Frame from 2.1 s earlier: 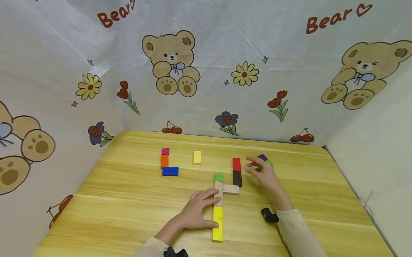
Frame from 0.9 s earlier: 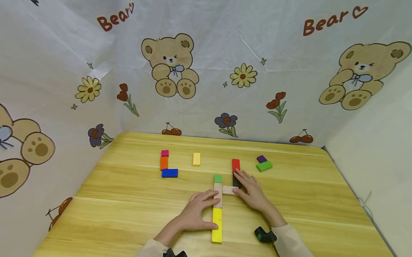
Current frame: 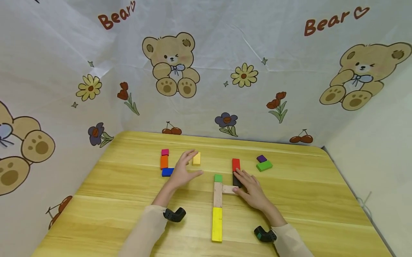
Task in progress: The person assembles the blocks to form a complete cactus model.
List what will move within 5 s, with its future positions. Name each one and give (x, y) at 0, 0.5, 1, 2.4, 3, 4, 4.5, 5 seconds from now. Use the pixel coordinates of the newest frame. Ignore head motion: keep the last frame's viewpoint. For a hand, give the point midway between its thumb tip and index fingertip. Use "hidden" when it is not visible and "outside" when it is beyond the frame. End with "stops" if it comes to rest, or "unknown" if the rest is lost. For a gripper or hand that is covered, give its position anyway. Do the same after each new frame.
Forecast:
pale yellow rectangular block: (197, 158) (197, 158) (197, 158) (210, 158) (219, 164) (220, 168) stops
left hand: (203, 162) (198, 156) (197, 157) (210, 158) (221, 164) (221, 168) stops

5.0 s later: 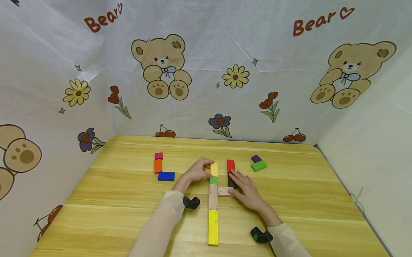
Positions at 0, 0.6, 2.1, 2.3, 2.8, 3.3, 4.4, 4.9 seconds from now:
left hand: (216, 169) (215, 166) (218, 210) stops

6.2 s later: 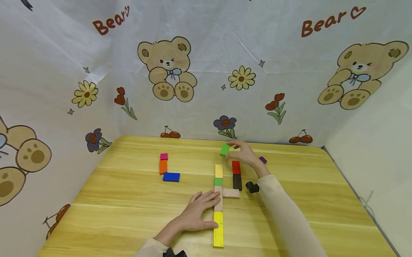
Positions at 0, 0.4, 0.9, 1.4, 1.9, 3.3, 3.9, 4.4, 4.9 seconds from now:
green rectangular block: (225, 150) (220, 154) (220, 157) stops
right hand: (229, 150) (224, 153) (224, 157) (223, 159) (223, 159) (253, 149) (269, 154) (270, 158) (267, 159)

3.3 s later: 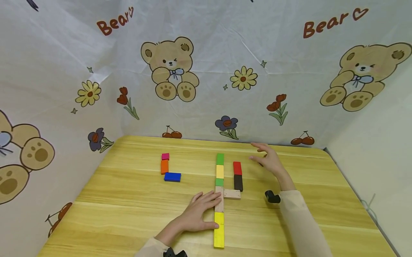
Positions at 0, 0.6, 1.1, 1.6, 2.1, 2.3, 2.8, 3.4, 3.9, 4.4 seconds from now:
small purple square block: (263, 162) (263, 162) (263, 162) (263, 162) (263, 161) (261, 162) (260, 163) (261, 159) (254, 144) (235, 139)
right hand: (254, 150) (271, 155) (272, 159) (268, 160) (267, 162) (266, 162) (267, 162) (268, 159) (260, 145) (241, 139)

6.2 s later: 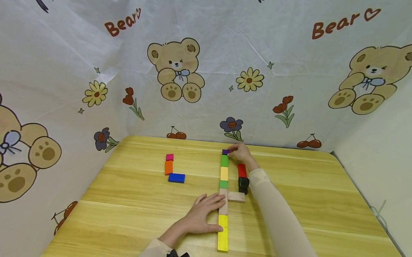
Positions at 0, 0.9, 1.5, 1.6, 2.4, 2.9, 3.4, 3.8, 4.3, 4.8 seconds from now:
right hand: (231, 152) (235, 149) (246, 167) (245, 170) (243, 188) stops

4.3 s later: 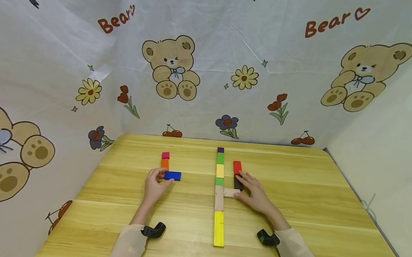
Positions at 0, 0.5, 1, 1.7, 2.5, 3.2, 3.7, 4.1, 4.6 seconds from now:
blue rectangular block: (173, 176) (173, 176) (173, 176) (175, 176) (202, 168) (207, 170) stops
left hand: (172, 176) (173, 176) (172, 177) (173, 177) (201, 168) (206, 170) (207, 170) (207, 170) (202, 169)

